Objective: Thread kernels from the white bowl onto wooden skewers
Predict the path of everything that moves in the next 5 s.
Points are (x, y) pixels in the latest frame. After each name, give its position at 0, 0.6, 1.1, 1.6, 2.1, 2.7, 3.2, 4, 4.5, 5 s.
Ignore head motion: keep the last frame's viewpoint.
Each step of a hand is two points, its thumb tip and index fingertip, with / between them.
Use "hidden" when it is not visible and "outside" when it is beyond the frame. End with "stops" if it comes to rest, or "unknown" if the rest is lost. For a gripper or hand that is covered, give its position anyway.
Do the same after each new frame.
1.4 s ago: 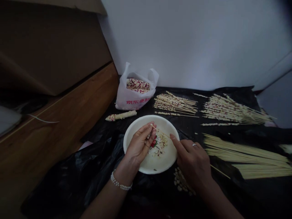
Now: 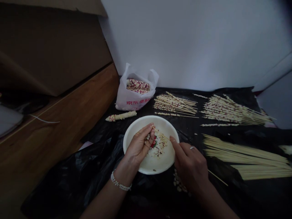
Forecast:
handful of corn kernels: (147, 137) (149, 140) (151, 138) (150, 137) (148, 138) (147, 137) (148, 138) (150, 141) (153, 143) (148, 137)
left hand: (152, 128)/(152, 124) (156, 130)/(155, 127) (153, 133)/(156, 124) (153, 129)/(154, 125) (154, 130)/(153, 122) (151, 128)/(151, 123) (152, 128)/(151, 124) (156, 130)/(157, 128) (162, 134)/(162, 133) (153, 134)/(154, 124)

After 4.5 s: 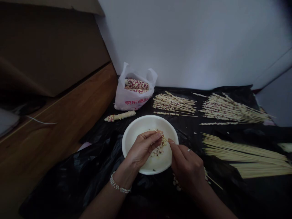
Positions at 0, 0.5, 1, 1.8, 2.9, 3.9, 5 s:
handful of corn kernels: (152, 143) (147, 137) stops
left hand: (161, 133)/(161, 133) (151, 134)/(153, 123) (150, 129)/(150, 122) (150, 128)/(150, 122) (150, 129)/(150, 125) (149, 127)/(147, 123) (151, 128)/(151, 125)

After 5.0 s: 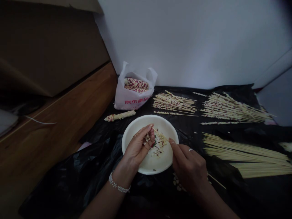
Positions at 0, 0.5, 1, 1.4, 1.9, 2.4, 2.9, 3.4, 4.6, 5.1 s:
handful of corn kernels: (147, 139) (146, 138) (147, 139) (151, 143) (148, 139) stops
left hand: (151, 127)/(151, 125) (151, 128)/(151, 124) (151, 128)/(151, 127) (156, 132)/(155, 131) (153, 137)/(154, 124) (148, 127)/(150, 126) (149, 128)/(148, 123) (149, 128)/(149, 122) (150, 128)/(150, 125) (151, 128)/(152, 127)

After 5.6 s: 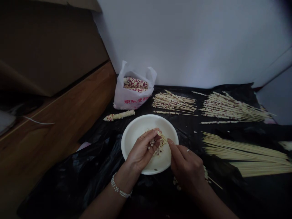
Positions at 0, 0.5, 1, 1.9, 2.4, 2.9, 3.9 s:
handful of corn kernels: (151, 144) (148, 139) (148, 138) (146, 139) (146, 139) (145, 138) (150, 142)
left hand: (156, 131)/(156, 129) (154, 137)/(153, 123) (150, 131)/(151, 123) (150, 129)/(150, 123) (148, 127)/(149, 123) (149, 128)/(148, 123) (155, 131)/(154, 129)

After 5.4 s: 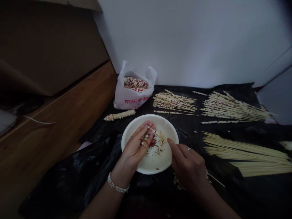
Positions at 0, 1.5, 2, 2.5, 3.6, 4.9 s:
wooden skewer: (167, 140) (166, 140) (166, 140) (168, 141) (171, 142) (155, 151)
left hand: (149, 127)/(148, 122) (148, 128)/(146, 122) (150, 127)/(151, 124) (151, 127)/(152, 125) (141, 124)/(141, 122) (142, 126)/(145, 132)
right hand: (174, 150)/(168, 140) (174, 150)/(168, 140) (173, 150)/(168, 140) (173, 149)/(170, 142) (172, 146)/(173, 135) (164, 161)/(158, 160)

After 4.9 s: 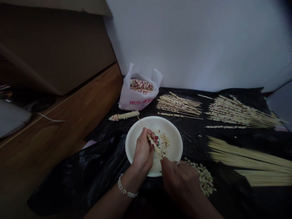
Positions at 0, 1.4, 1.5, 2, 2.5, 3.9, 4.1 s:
wooden skewer: (159, 153) (175, 143) stops
left hand: (147, 127)/(150, 134) (159, 138)/(158, 125) (159, 136)/(158, 125) (157, 131)/(157, 127) (157, 131)/(158, 128) (161, 133)/(162, 131) (162, 133)/(163, 132)
right hand: (168, 164)/(162, 162) (181, 150)/(177, 141) (180, 150)/(176, 141) (181, 152)/(174, 141) stops

